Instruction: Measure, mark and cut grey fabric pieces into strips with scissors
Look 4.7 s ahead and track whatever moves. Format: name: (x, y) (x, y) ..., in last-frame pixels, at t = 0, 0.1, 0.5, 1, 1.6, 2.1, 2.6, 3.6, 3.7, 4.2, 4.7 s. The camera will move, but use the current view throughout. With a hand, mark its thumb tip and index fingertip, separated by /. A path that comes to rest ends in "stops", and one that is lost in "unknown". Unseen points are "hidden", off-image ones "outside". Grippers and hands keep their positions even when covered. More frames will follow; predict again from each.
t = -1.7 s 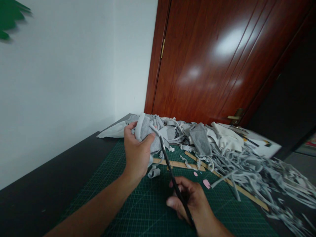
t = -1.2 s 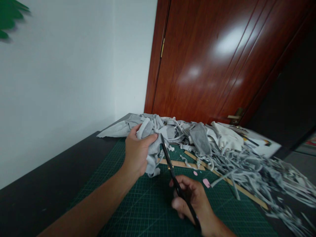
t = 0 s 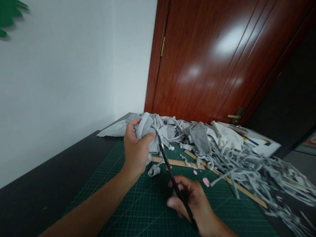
grey fabric piece: (148, 132) (148, 132) (150, 131) (152, 131) (154, 133) (154, 133) (157, 136) (157, 134) stops
left hand: (155, 131)/(144, 121) (156, 132)/(144, 121) (158, 134)/(146, 118) (160, 133)/(147, 117) (158, 130)/(149, 118) (163, 136)/(149, 122) (159, 131)/(151, 123) (164, 138)/(152, 123) (164, 138)/(152, 123) (163, 136)/(150, 123) (165, 135)/(151, 124)
right hand: (164, 210)/(168, 195) (164, 209)/(169, 195) (168, 208)/(169, 190) (168, 208)/(168, 190) (168, 204)/(170, 190) (176, 203)/(171, 189) (184, 202)/(172, 186) (176, 198)/(172, 185) (175, 197)/(172, 186) (171, 199)/(173, 186) (169, 196)/(173, 186)

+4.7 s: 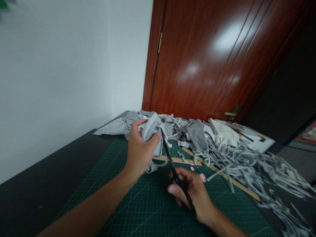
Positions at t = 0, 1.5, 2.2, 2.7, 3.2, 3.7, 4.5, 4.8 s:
black scissors: (173, 170) (174, 170) (177, 170) (177, 174) (174, 179) (174, 177) (175, 175) (176, 174)
grey fabric piece: (153, 130) (150, 131) (145, 139) (143, 139) (142, 141) (145, 141) (148, 145) (148, 144)
left hand: (161, 132)/(148, 121) (157, 133)/(145, 119) (148, 120)/(149, 122) (144, 118)/(149, 119) (146, 118)/(153, 119) (148, 119)/(153, 120) (154, 126)/(159, 127) (153, 125)/(159, 127)
right hand: (165, 192)/(170, 182) (170, 189)/(170, 180) (179, 196)/(172, 178) (186, 206)/(172, 183) (180, 217)/(170, 190) (181, 210)/(171, 187) (184, 203)/(170, 185) (183, 201)/(171, 185)

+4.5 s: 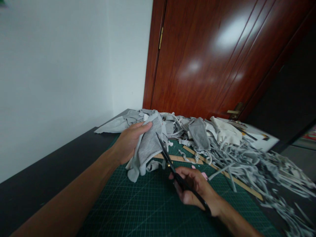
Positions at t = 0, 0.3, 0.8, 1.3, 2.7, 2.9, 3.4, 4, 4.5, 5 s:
grey fabric piece: (149, 144) (149, 143) (148, 143) (145, 145) (143, 152) (143, 154) (144, 156) (146, 153) (148, 147) (147, 148)
left hand: (155, 124)/(160, 125) (154, 123)/(160, 125) (155, 127)/(159, 126) (155, 139)/(153, 120) (154, 148)/(154, 126) (155, 149)/(154, 127) (156, 151)/(151, 127) (158, 145)/(154, 131) (152, 128)/(151, 131) (157, 135)/(149, 123)
right hand: (186, 203)/(171, 184) (185, 201)/(172, 184) (183, 205)/(173, 185) (177, 203)/(173, 186) (171, 210)/(173, 188) (170, 209)/(173, 187) (172, 205)/(172, 187) (169, 201)/(173, 185) (170, 197)/(175, 184) (170, 197)/(174, 183)

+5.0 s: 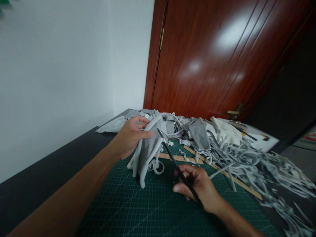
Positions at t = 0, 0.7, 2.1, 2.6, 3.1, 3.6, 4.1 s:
left hand: (158, 134)/(150, 123) (157, 132)/(151, 125) (160, 140)/(153, 121) (163, 143)/(156, 125) (164, 145)/(157, 125) (160, 132)/(153, 127) (155, 123)/(153, 130)

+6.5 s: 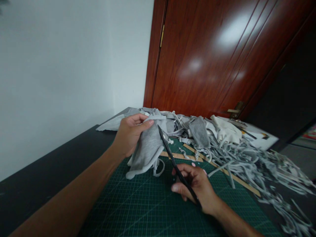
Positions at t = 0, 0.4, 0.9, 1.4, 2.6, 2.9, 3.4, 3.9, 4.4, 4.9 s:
grey fabric piece: (148, 147) (149, 149) (147, 150) (147, 148) (148, 150) (150, 151) (153, 155) (154, 155) (156, 157) (155, 159)
left hand: (157, 123)/(153, 123) (156, 124)/(152, 119) (148, 123)/(145, 120) (154, 123)/(153, 119) (160, 131)/(158, 111) (162, 132)/(160, 112) (167, 135)/(164, 114) (167, 136)/(164, 113) (170, 138)/(167, 115) (173, 140)/(167, 117)
right hand: (168, 193)/(172, 181) (168, 194)/(172, 180) (167, 197)/(172, 182) (168, 198)/(172, 183) (172, 195)/(172, 179) (176, 196)/(172, 179) (173, 192)/(172, 177) (168, 192)/(171, 178) (169, 189)/(172, 176) (168, 188)/(173, 173)

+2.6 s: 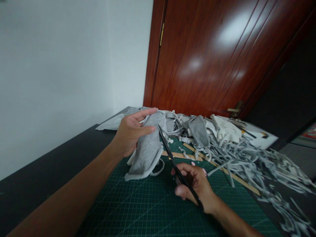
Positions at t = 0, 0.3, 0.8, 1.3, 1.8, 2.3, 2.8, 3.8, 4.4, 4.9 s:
grey fabric piece: (148, 149) (150, 151) (153, 154) (154, 154) (156, 156) (155, 158) (154, 158) (156, 161) stops
left hand: (159, 130)/(158, 111) (162, 131)/(160, 111) (167, 134)/(164, 113) (167, 135)/(164, 113) (170, 137)/(166, 114) (173, 140)/(167, 116) (168, 127)/(161, 126) (161, 126)/(157, 139) stops
right hand: (172, 194)/(172, 178) (175, 195)/(172, 178) (173, 191)/(172, 177) (168, 191)/(171, 178) (169, 188)/(172, 176) (168, 187)/(172, 172) (167, 185)/(172, 173) (168, 189)/(171, 175) (167, 190)/(171, 175) (171, 190)/(171, 176)

